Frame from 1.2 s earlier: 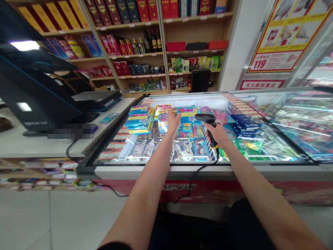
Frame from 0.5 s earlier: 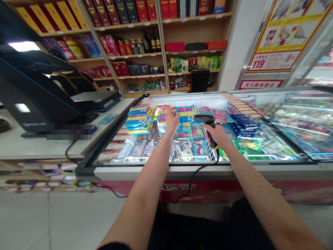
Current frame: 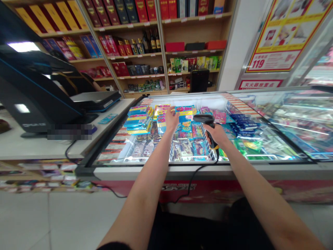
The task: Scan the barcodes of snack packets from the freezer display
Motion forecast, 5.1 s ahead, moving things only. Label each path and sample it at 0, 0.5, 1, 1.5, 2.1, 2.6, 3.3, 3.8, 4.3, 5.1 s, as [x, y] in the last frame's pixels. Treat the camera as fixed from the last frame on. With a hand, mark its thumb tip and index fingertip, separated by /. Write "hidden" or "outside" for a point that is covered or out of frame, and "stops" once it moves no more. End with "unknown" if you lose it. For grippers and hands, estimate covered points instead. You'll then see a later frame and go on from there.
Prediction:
black corded barcode scanner: [208, 124] [207, 123] [207, 123] [213, 120] [216, 118] [215, 118] [210, 121] [209, 123] [209, 122] [204, 114]
blue snack packet: [185, 113] [184, 112] [183, 112] [186, 112] [191, 113] [196, 116] [194, 121] stops
blue snack packet: [161, 127] [161, 127] [161, 127] [161, 127] [161, 127] [161, 127] [166, 129] [170, 138] [172, 135] [176, 120]
left hand: [179, 112]/[176, 107] [178, 112]/[175, 106] [177, 112]/[175, 105] [179, 113]/[177, 105] [188, 117]/[186, 116] [191, 122]/[193, 120] [171, 138]/[165, 128] [173, 145]/[162, 135] [176, 148]/[166, 133] unknown
right hand: [203, 126]/[207, 132] [202, 125]/[206, 131] [202, 125]/[207, 132] [207, 121]/[210, 126] [211, 117]/[213, 125] [210, 118]/[212, 125] [205, 122]/[208, 127] [204, 123]/[208, 128] [204, 123]/[208, 128] [198, 115]/[203, 121]

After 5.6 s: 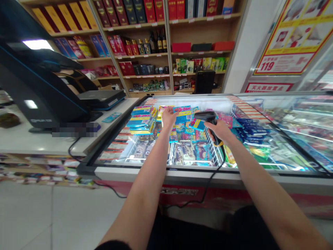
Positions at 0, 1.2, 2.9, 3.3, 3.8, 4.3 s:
black corded barcode scanner: [209, 122] [209, 122] hidden [205, 120] [195, 121] [196, 123]
blue snack packet: [182, 114] [181, 114] [188, 125] stops
yellow and pink snack packet: hidden [163, 119] [168, 121] [172, 123] [171, 122] [172, 117]
left hand: [179, 112]/[175, 110] [178, 112]/[174, 108] [179, 117]/[178, 114] [174, 126]/[163, 118] [171, 125]/[164, 120] [169, 117]/[165, 117]

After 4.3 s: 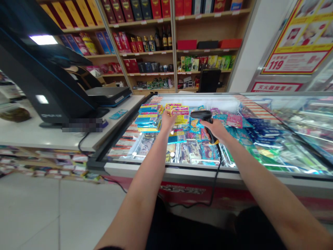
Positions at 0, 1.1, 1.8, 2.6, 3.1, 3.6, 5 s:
black corded barcode scanner: [205, 121] [208, 120] [234, 112] [226, 115] [204, 119] [200, 121] [203, 123]
yellow and pink snack packet: [180, 115] [181, 113] [194, 115] [211, 118] stops
yellow and pink snack packet: hidden [182, 119] [182, 119] [182, 119] [179, 119] [176, 116] [179, 114]
right hand: [198, 122]/[206, 128] [201, 122]/[208, 127] [227, 112]/[231, 117] [219, 116]/[224, 121] [198, 121]/[203, 126] [194, 124]/[200, 129] [197, 125]/[203, 133]

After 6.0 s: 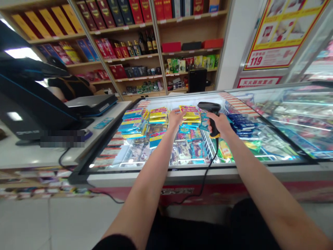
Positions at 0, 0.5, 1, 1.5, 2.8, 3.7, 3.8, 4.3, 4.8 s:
black corded barcode scanner: [212, 113] [210, 113] [200, 119] [187, 123] [186, 124] [186, 124] [187, 124] [203, 118] [216, 114]
blue snack packet: [157, 140] [157, 140] [157, 140] [160, 141] [163, 120] [163, 120] [163, 120] [170, 115] [195, 113]
left hand: [185, 111]/[182, 110] [184, 115]/[182, 113] [172, 124]/[170, 121] [163, 151]/[160, 138] [159, 121]/[158, 117] [159, 121]/[158, 117] [159, 121]/[158, 117] [167, 115]/[164, 115] [190, 111]/[185, 108]
right hand: [205, 113]/[208, 118] [204, 114]/[208, 119] [194, 120]/[200, 125] [181, 124]/[186, 128] [182, 127]/[187, 134] [182, 128]/[188, 134] [182, 127]/[188, 133] [197, 120]/[202, 125] [210, 113]/[213, 120]

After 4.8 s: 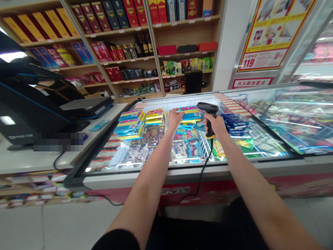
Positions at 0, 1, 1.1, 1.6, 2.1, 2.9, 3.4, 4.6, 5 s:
black corded barcode scanner: [210, 114] [195, 116] [195, 115] [195, 117] [195, 119] [186, 121] [185, 121] [184, 124] [184, 124]
yellow and pink snack packet: [155, 115] [155, 113] [156, 115] [158, 119] [160, 123] [162, 125] [161, 125] [159, 120] [159, 120]
yellow and pink snack packet: [155, 121] [155, 121] [157, 120] [159, 124] [162, 130] [161, 134] [159, 130] stops
left hand: [185, 112]/[180, 109] [161, 107]/[159, 108] [161, 110]/[158, 112] [164, 112]/[158, 115] [168, 121]/[160, 116] [169, 130]/[153, 120] [163, 129]/[152, 125] [156, 119]/[152, 117] [157, 119]/[153, 117]
right hand: [204, 114]/[207, 120] [189, 119]/[194, 126] [189, 119]/[194, 126] [189, 120]/[194, 127] [189, 121]/[195, 128] [180, 123]/[186, 126] [180, 124]/[186, 128] [181, 128]/[187, 134] [180, 128]/[187, 133]

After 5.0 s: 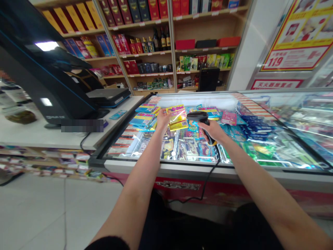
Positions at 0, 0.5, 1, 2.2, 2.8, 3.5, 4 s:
black corded barcode scanner: [201, 121] [213, 116] [232, 112] [200, 120] [195, 122] stops
yellow and pink snack packet: [176, 114] [182, 113] [208, 107] [207, 111] stops
yellow and pink snack packet: [178, 124] [178, 124] [178, 124] [177, 121] [172, 120] stops
left hand: [173, 113]/[169, 111] [178, 112]/[172, 109] [201, 104]/[196, 98] [180, 120]/[176, 113] [177, 129]/[170, 116] [169, 116]/[169, 111] [170, 116]/[169, 110]
right hand: [197, 124]/[203, 130] [206, 116]/[211, 123] [226, 111]/[228, 117] [195, 123]/[201, 130] [190, 123]/[196, 130] [193, 124]/[198, 133] [192, 125]/[199, 133]

